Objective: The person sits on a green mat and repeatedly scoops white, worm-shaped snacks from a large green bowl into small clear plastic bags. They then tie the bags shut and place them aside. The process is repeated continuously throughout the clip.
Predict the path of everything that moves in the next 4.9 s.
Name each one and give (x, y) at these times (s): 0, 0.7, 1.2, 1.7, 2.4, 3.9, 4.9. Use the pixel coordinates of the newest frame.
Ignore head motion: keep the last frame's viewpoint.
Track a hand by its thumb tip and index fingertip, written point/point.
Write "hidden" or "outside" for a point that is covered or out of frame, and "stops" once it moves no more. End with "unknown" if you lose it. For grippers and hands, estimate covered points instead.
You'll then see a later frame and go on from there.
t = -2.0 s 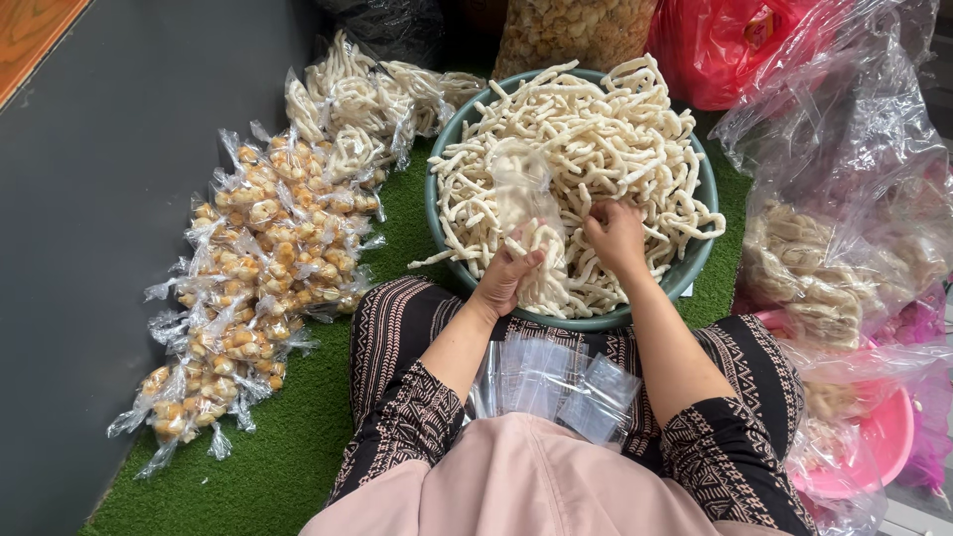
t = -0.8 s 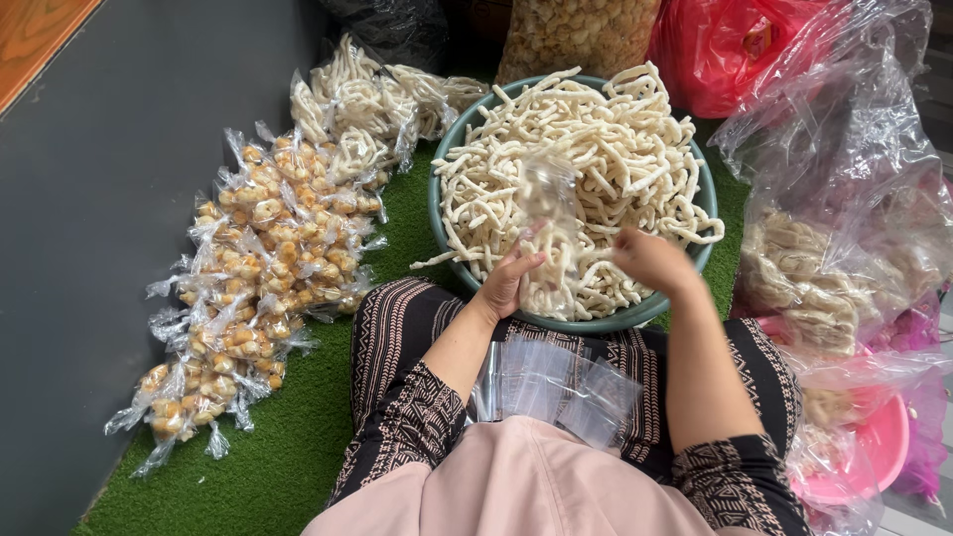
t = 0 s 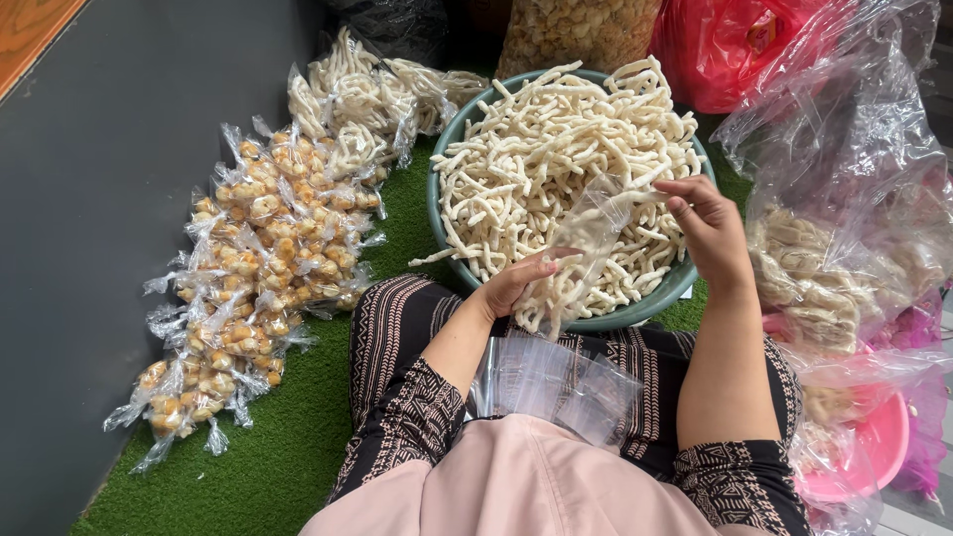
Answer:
small clear bag filled with white snacks: (572, 261) (561, 271) (551, 283) (564, 266) (614, 244) (557, 272) (551, 269)
left hand: (552, 267)/(581, 257) (559, 260)/(583, 252) (552, 258)/(576, 252) (567, 289)/(573, 253) (590, 278)/(572, 232) (546, 260)/(553, 229) (541, 252)/(537, 220)
right hand: (664, 199)/(656, 184) (601, 227)/(600, 220) (569, 237)/(557, 241) (591, 231)/(591, 240) (652, 204)/(639, 213) (555, 250)/(558, 247) (546, 255)/(547, 243)

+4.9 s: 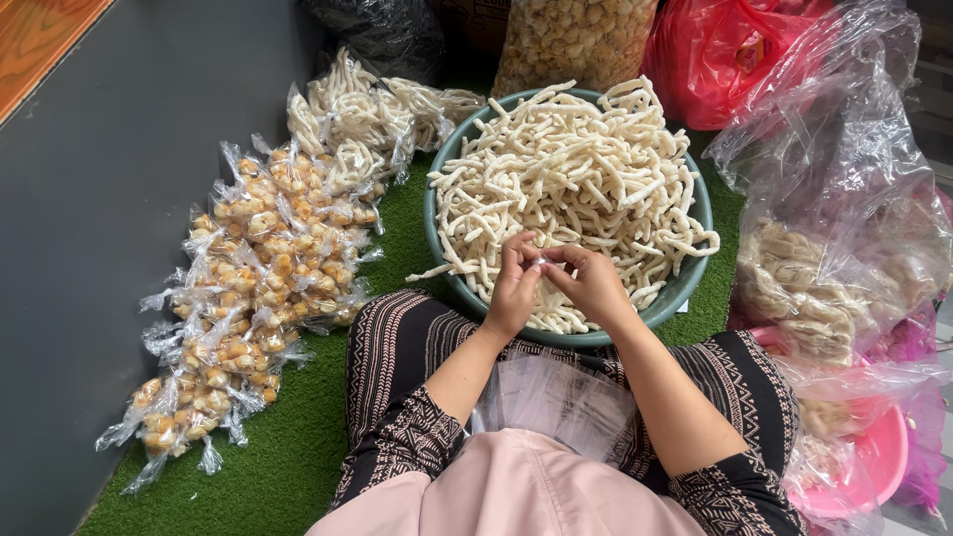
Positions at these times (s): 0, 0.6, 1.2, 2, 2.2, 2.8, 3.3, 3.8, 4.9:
small clear bag filled with white snacks: (548, 283) (545, 286) (560, 292) (545, 289) (573, 309) (505, 105) (470, 79) stops
small clear plastic bag: hidden hidden hidden hidden hidden hidden hidden (490, 333) (389, 187)
stack of empty clear plastic bags: (551, 400) (551, 400) (551, 400) (551, 400) (551, 400) (551, 400) (549, 408) (567, 389) (573, 412)
left hand: (538, 265)/(534, 234) (545, 265)/(528, 240) (542, 256)/(533, 242) (517, 245)/(517, 250) (518, 241)/(517, 249) (477, 241)/(491, 237) (479, 236)/(489, 230) (510, 310)/(516, 291) (360, 242)/(358, 237)
right hand: (543, 269)/(544, 257) (550, 262)/(548, 255) (552, 260)/(558, 242) (534, 279)/(545, 272) (548, 288)/(557, 285) (584, 220)/(609, 163) (495, 381)/(495, 351) (538, 305)/(535, 304) (559, 378)/(549, 352)

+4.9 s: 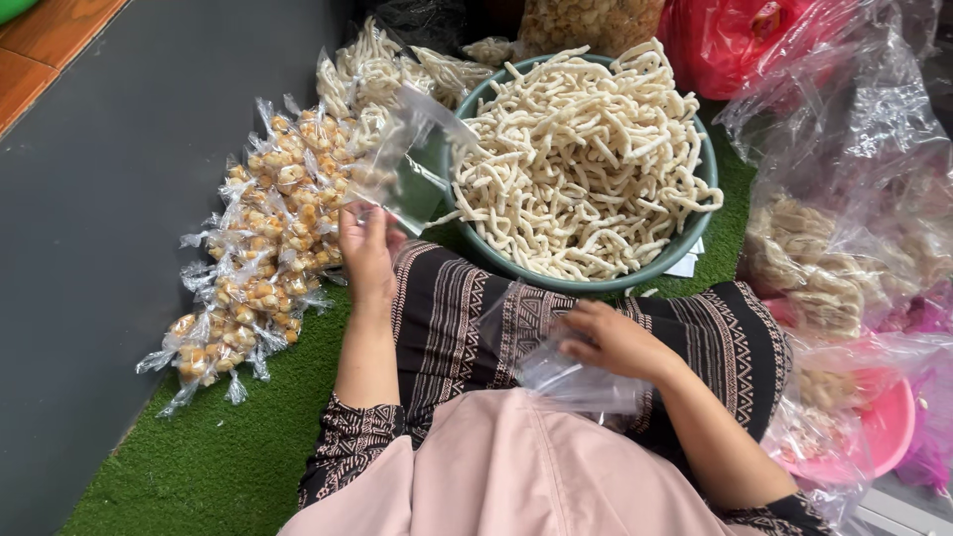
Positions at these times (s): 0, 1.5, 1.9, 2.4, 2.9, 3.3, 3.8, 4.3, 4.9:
small clear plastic bag: (410, 156) (561, 272) (576, 288) (533, 252) (522, 238) (559, 250) (543, 247) (545, 252) (563, 249)
left hand: (380, 208)/(378, 203) (575, 283)/(576, 287) (572, 290)/(564, 274) (525, 257)/(527, 237) (510, 231)/(525, 217) (548, 241)/(559, 232) (520, 245)/(529, 238) (528, 245)/(536, 238) (560, 267)/(573, 260)
right hand: (567, 346)/(557, 322) (572, 301)/(589, 306) (594, 286)/(602, 276) (589, 244)/(590, 220) (614, 194)/(625, 176) (587, 252)/(593, 229) (602, 256)/(608, 235) (624, 266)/(629, 257) (565, 278)/(571, 269)

